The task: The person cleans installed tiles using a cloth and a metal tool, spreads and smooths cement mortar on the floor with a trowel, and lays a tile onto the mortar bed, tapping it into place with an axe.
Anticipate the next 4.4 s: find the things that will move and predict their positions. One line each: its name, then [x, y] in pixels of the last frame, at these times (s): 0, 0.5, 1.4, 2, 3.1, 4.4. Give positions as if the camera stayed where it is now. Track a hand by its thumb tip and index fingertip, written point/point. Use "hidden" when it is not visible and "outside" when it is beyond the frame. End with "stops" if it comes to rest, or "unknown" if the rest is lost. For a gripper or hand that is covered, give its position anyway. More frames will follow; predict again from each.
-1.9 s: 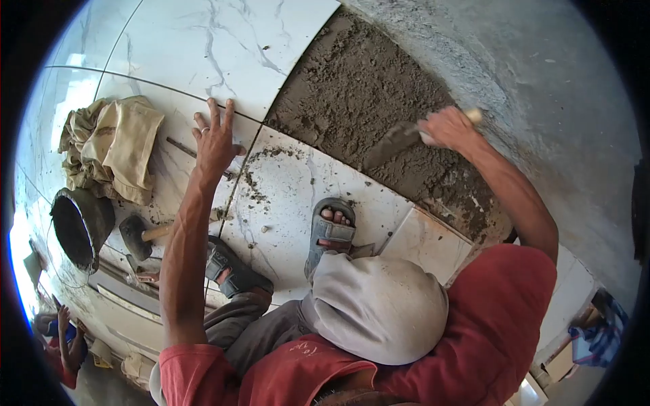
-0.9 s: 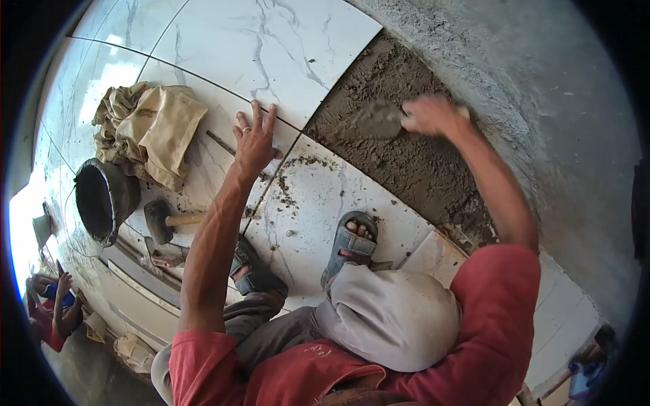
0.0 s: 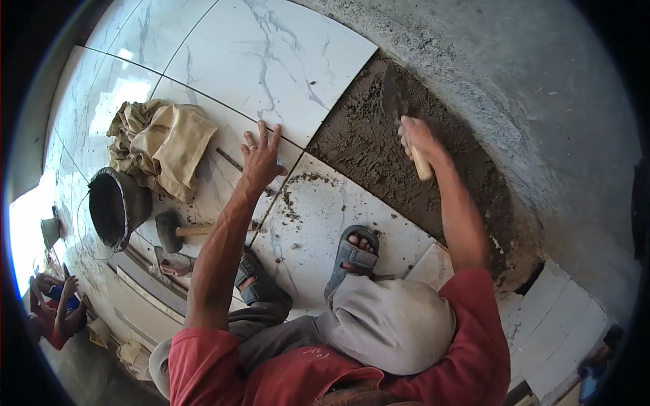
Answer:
pointed trowel with wooden handle: [400, 114] [399, 99] [368, 167] [368, 157] [388, 177] [379, 180]
right hand: [402, 120]/[402, 134] [401, 110]/[398, 119] [383, 180]/[385, 180] [390, 168]/[391, 167] [402, 182]/[410, 183] [395, 193]/[399, 192]

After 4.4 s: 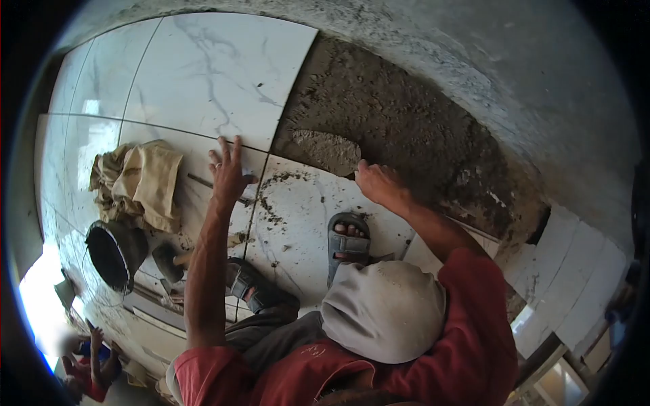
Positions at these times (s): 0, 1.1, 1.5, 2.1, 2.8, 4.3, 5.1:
pointed trowel with wooden handle: [350, 162] [330, 165] [356, 171] [401, 164] [377, 173] [414, 147] [457, 157]
right hand: [370, 172]/[375, 170] [332, 185]/[335, 183] [355, 187]/[358, 181] [400, 178]/[397, 184] [386, 177]/[388, 182] [409, 159]/[407, 165] [452, 160]/[447, 166]

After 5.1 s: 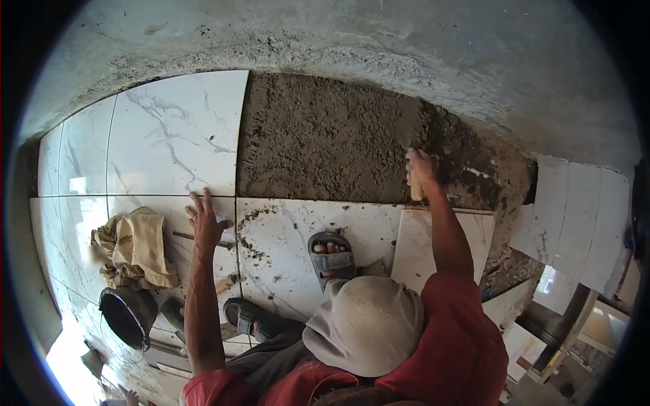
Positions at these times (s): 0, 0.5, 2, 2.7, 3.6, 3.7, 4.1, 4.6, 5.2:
pointed trowel with wooden handle: [416, 145] [398, 146] [432, 146] [455, 156] [372, 150] [329, 144] [329, 144] [329, 148] [446, 134]
right hand: [409, 150]/[408, 157] [394, 153]/[392, 162] [435, 174]/[447, 161] [453, 180]/[464, 175] [393, 160]/[397, 156] [402, 134]/[410, 131] [429, 144]/[429, 140] [334, 180]/[350, 163] [450, 157]/[456, 138]

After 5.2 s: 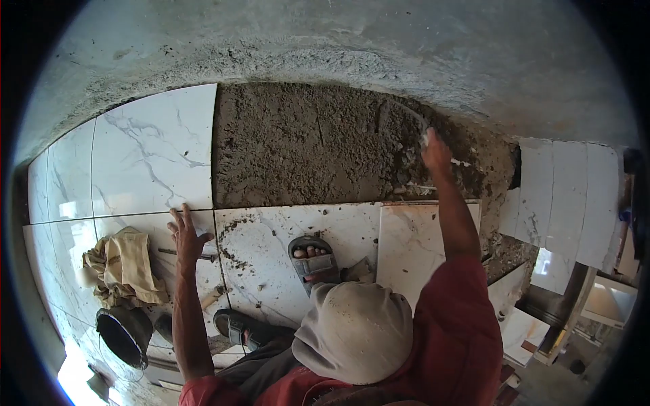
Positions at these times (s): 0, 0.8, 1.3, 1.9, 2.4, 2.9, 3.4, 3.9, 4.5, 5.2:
pointed trowel with wooden handle: [418, 126] [410, 127] [415, 127] [411, 141] [407, 126] [401, 154] [342, 181] [362, 181] [326, 167] [393, 179]
right hand: [425, 149]/[430, 129] [415, 152]/[420, 137] [428, 144]/[426, 131] [426, 146]/[421, 134] [414, 149]/[418, 134] [415, 177]/[417, 158] [335, 196]/[346, 192] [354, 190]/[359, 190] [319, 186]/[322, 187] [391, 179]/[383, 182]

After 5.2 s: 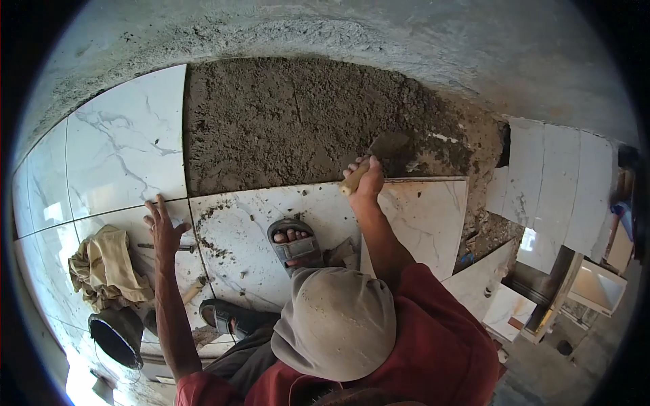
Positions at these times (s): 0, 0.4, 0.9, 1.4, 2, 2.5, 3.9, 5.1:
pointed trowel with wooden handle: [377, 156] [384, 160] [339, 137] stops
right hand: [374, 157]/[366, 160] [377, 156]/[368, 159] [412, 171]/[423, 161] [417, 166]/[421, 161] [435, 169]/[438, 166] [432, 167]/[433, 170] [402, 163]/[403, 156] [449, 231]/[454, 218]

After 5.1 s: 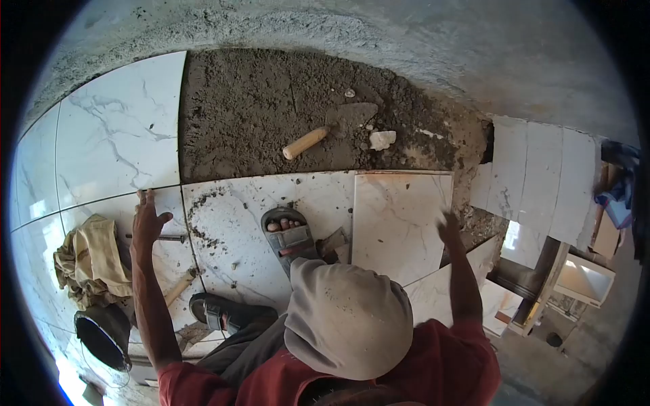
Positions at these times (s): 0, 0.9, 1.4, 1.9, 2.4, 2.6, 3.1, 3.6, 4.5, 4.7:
pointed trowel with wooden handle: [333, 127] [333, 127] [333, 127] [333, 127] [333, 127] [333, 127] [400, 121] [409, 155] [414, 163] [410, 167]
white stone chunk: [382, 140] [380, 142] [384, 144] [381, 142] [455, 193] [480, 213] stops
left hand: [167, 219]/[149, 188] [172, 217]/[150, 189] [170, 218]/[149, 190] [169, 221]/[152, 195] [166, 215]/[150, 194] [168, 213]/[152, 195] [169, 215]/[152, 196] stops
right hand: [437, 221]/[442, 209] [382, 153]/[387, 134] [326, 146]/[331, 130] [376, 155]/[389, 135] [476, 205]/[485, 204] [378, 162]/[385, 146] [388, 150]/[406, 134] [416, 182]/[421, 164] [424, 187]/[429, 175] [424, 190]/[429, 180]

